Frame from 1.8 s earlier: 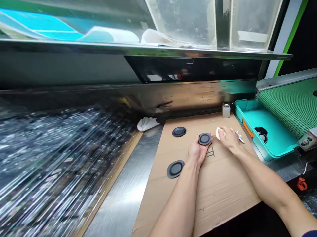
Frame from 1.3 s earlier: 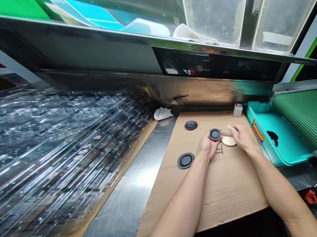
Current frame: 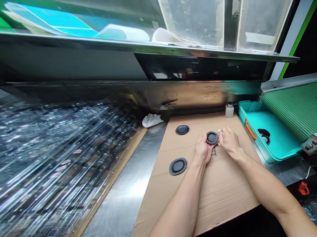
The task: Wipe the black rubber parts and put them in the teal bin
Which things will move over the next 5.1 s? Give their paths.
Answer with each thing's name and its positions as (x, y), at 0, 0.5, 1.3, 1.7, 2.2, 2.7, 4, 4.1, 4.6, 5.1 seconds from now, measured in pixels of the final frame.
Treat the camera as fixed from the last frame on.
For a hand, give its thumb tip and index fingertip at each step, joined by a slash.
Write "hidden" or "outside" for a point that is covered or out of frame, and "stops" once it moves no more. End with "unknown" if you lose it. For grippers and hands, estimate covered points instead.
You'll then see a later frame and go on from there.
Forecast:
black round rubber part: (212, 138) (209, 136) (204, 134) (209, 138) (215, 144) (214, 143) (212, 140) (209, 139) (208, 139) (215, 137)
small white wiping cloth: (220, 132) (230, 130) (228, 127) (218, 136) (219, 137) (219, 137) (217, 140) (225, 132) (233, 131) (233, 130)
left hand: (205, 133)/(212, 132) (204, 133)/(210, 128) (197, 129)/(210, 129) unknown
right hand: (221, 133)/(220, 133) (230, 129)/(231, 131) (228, 128)/(227, 128) (216, 136)/(213, 135) (217, 137)/(216, 137) (219, 135)/(217, 136) (219, 140)/(216, 142) (225, 134)/(223, 135) (232, 130)/(230, 131) (231, 131)/(230, 128)

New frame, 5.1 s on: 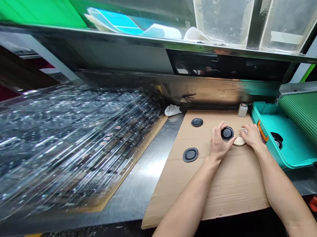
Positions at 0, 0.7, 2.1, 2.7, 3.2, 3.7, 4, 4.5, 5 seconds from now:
black round rubber part: (227, 134) (224, 131) (184, 152) stops
black round rubber part: hidden hidden hidden (276, 141) (246, 128) (219, 133) (217, 133) (215, 131) (218, 133)
cream half-round sponge: (239, 142) (233, 127) (235, 137) hidden hidden (228, 128) (221, 129) (215, 131) (217, 135)
small white wiping cloth: (244, 130) (252, 137) stops
left hand: (236, 138)/(225, 122) (235, 135)/(222, 121) (191, 155)/(191, 144) (272, 143)/(277, 139) (248, 123)/(246, 119) (215, 128)/(220, 126) (215, 125)/(220, 129) (212, 125)/(223, 126) (213, 128)/(222, 129)
right hand: (242, 130)/(241, 128) (233, 132)/(232, 126) (228, 137)/(229, 133) unknown

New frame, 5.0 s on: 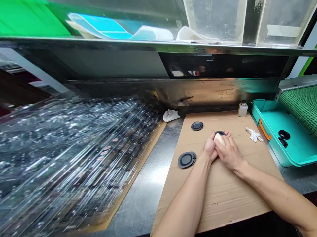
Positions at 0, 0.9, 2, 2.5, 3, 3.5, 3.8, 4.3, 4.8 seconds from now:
black round rubber part: (220, 135) (221, 135) (222, 137) (214, 137) (235, 144) (226, 139) (220, 135) (221, 136) (224, 137)
cream half-round sponge: (219, 138) (223, 143) (220, 141) (234, 135) (251, 139) stops
small white wiping cloth: (254, 135) (254, 135) (254, 135) (254, 135) (248, 106) (244, 101) (242, 100) (220, 133) (226, 135)
left hand: (214, 130)/(223, 131) (216, 130)/(224, 130) (217, 132)/(226, 131) (207, 132)/(217, 130) (234, 136)/(239, 137) (220, 131)/(228, 129) (216, 130)/(222, 127) (217, 130)/(224, 127) (219, 131)/(226, 130)
right hand: (218, 142)/(216, 135) (224, 139)/(220, 138) (225, 134)/(223, 131) (236, 129)/(235, 130) (251, 108)/(248, 105) (247, 102)/(246, 102) (244, 102)/(243, 102) (223, 137)/(219, 134) (226, 137)/(222, 136)

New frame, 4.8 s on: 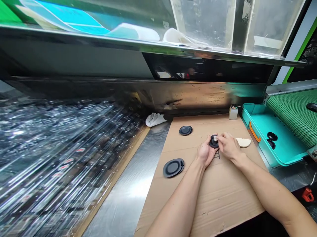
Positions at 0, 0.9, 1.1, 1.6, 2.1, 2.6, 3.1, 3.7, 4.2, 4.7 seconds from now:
small white wiping cloth: (216, 138) (218, 144) (218, 140) (216, 144) (215, 138) (215, 138) (220, 138) (219, 143) (214, 145) (220, 140)
right hand: (216, 141)/(213, 139) (218, 144)/(218, 142) (216, 141)/(215, 140) (215, 145)/(214, 145) (216, 140)/(215, 140) (216, 139)/(215, 140) (221, 140)/(219, 139) (219, 141)/(217, 140) (214, 146)/(212, 147) (220, 144)/(216, 142)

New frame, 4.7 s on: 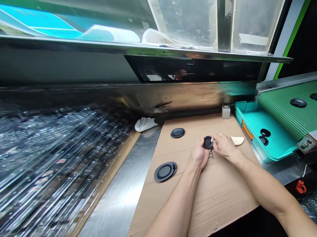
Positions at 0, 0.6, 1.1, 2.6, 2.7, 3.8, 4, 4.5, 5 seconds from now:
black round rubber part: (208, 142) (204, 141) (207, 147) (197, 142) (197, 143) (207, 144) (198, 142) (195, 135) (194, 138)
small white wiping cloth: (212, 140) (215, 131) (208, 140) (215, 133) (211, 135) (210, 139) (217, 135) (213, 140) (208, 145)
left hand: (202, 137)/(208, 136) (199, 136)/(205, 133) (202, 133)/(212, 143) (189, 138)/(204, 137) (190, 138)/(205, 137) (198, 132)/(209, 141) (191, 135)/(206, 136) (186, 130)/(193, 134) (187, 130)/(197, 133)
right hand: (213, 144)/(209, 142) (213, 131)/(214, 129) (210, 140)/(208, 141) (216, 132)/(213, 136) (216, 133)/(210, 135) (211, 140)/(210, 141) (219, 135)/(217, 136) (214, 138)/(212, 139) (212, 142)/(210, 145)

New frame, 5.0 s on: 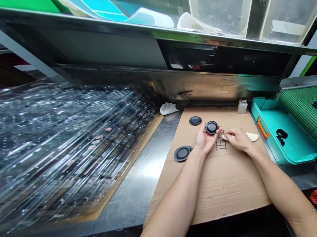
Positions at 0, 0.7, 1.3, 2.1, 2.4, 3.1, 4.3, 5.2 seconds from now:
black round rubber part: (212, 128) (215, 129) (216, 130) (218, 130) (217, 134) (215, 130) (221, 129) (225, 135)
cream half-round sponge: (253, 137) (242, 128) (219, 131) (218, 134) (221, 132) (246, 128) stops
small white wiping cloth: (225, 137) (246, 147) (246, 147) (246, 147) (246, 147) (232, 149) (232, 134) (231, 133)
left hand: (206, 120)/(214, 124) (224, 134)/(213, 119) (213, 125)/(219, 124) (213, 126)/(221, 126) (215, 127)/(223, 126) (210, 126)/(218, 121) (227, 133)/(216, 120) (235, 136)/(229, 135)
right hand: (228, 135)/(225, 137) (241, 132)/(241, 124) (218, 138)/(215, 133) (221, 135)/(218, 127) (223, 134)/(221, 126) (235, 153)/(233, 149) (228, 134)/(230, 135) (228, 137)/(230, 136)

